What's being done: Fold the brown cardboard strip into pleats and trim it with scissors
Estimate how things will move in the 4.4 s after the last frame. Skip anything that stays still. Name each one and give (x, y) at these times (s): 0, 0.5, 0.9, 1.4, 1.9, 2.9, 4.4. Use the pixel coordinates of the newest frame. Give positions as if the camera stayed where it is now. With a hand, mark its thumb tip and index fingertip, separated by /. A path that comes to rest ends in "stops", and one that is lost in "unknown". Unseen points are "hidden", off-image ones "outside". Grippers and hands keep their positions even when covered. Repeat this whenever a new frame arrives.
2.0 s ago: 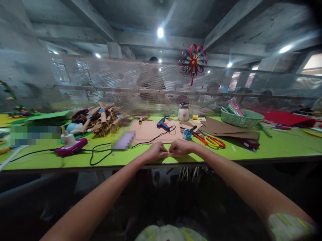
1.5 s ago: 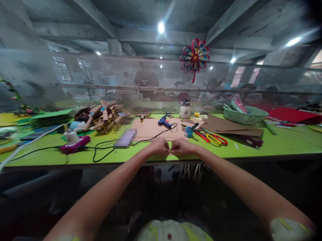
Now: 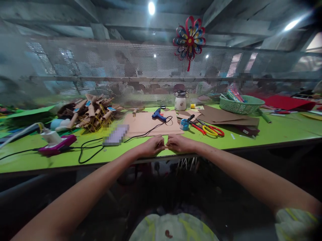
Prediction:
right hand: (168, 147)/(168, 149) (169, 147)/(168, 148) (173, 147)/(167, 147) (170, 148)/(169, 147) (176, 146)/(172, 148) (175, 147)/(175, 147) (173, 146)/(175, 147)

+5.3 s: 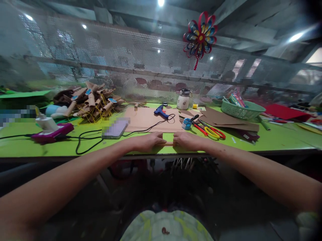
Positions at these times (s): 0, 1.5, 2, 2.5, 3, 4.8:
pleated brown cardboard strip: (168, 144) (169, 143) (171, 145) (170, 145) (166, 145) (167, 128)
right hand: (176, 145)/(177, 146) (185, 147)/(177, 147) (187, 142)/(182, 137) (176, 147)/(172, 141) (176, 142)/(172, 141) unknown

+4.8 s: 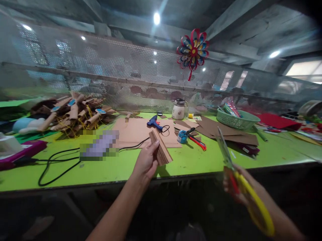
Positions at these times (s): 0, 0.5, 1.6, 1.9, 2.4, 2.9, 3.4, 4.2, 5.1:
pleated brown cardboard strip: (160, 147) (172, 166) (168, 172) (167, 173) (167, 173) (166, 175) (166, 175) (164, 175) (167, 180)
scissors with yellow and red handles: hidden (204, 225) (197, 223) (195, 224) (194, 224) stops
left hand: (162, 142)/(162, 139) (176, 160)/(173, 155) (173, 165)/(169, 159) (173, 166)/(169, 159) (172, 166)/(168, 161) (171, 167)/(168, 163) (170, 168)/(167, 164) (170, 168)/(165, 163) (172, 172)/(167, 167)

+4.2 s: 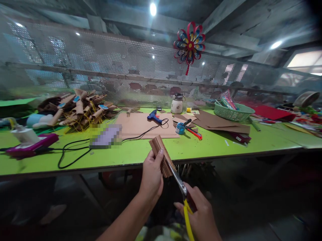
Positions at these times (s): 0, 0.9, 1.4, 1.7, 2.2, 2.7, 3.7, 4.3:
pleated brown cardboard strip: (163, 156) (165, 160) (165, 160) (165, 160) (165, 160) (165, 161) (167, 163) (167, 164)
scissors with yellow and red handles: (186, 197) (186, 195) (185, 195) (186, 194) (185, 193) (185, 196) (183, 192) (183, 191)
left hand: (166, 150)/(163, 148) (168, 153)/(165, 151) (168, 153)/(165, 152) (168, 154)/(165, 153) stops
right hand: (178, 203)/(182, 185) (179, 200)/(183, 183) (179, 201)/(182, 185) (179, 199)/(182, 183) (184, 196)/(182, 182) (186, 200)/(181, 184) (184, 196)/(179, 179) (184, 198)/(177, 180)

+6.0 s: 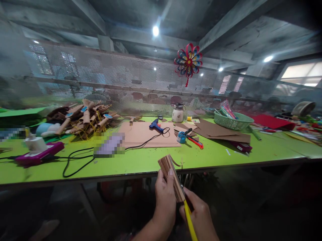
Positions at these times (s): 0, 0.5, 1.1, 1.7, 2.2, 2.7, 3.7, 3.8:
pleated brown cardboard strip: (172, 178) (171, 178) (172, 179) (170, 180) (172, 183) (172, 184) stops
left hand: (173, 170)/(170, 165) (173, 170)/(170, 167) (176, 171)/(171, 166) (173, 171)/(169, 165) (176, 174)/(171, 168) (176, 174)/(172, 168) stops

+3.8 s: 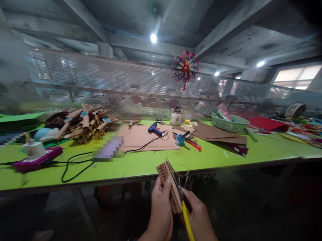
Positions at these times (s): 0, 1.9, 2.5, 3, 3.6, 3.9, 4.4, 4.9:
pleated brown cardboard strip: (170, 187) (167, 187) (165, 188) (167, 197) (170, 196) (173, 183) (174, 184) (179, 190)
scissors with yellow and red handles: (183, 204) (217, 173) (212, 149) (215, 150) stops
left hand: (174, 177)/(171, 173) (169, 176)/(170, 177) (168, 175)/(172, 177) (172, 182)/(179, 188) (179, 188)/(179, 191) (181, 189)/(178, 193) (177, 191)/(177, 200) (179, 199)/(180, 203)
right hand: (185, 209)/(177, 190) (211, 169)/(213, 164) (203, 145)/(203, 144) (170, 176)/(164, 166) (169, 177)/(165, 168) (169, 184)/(171, 179) (173, 182)/(175, 189) (180, 186)/(181, 191)

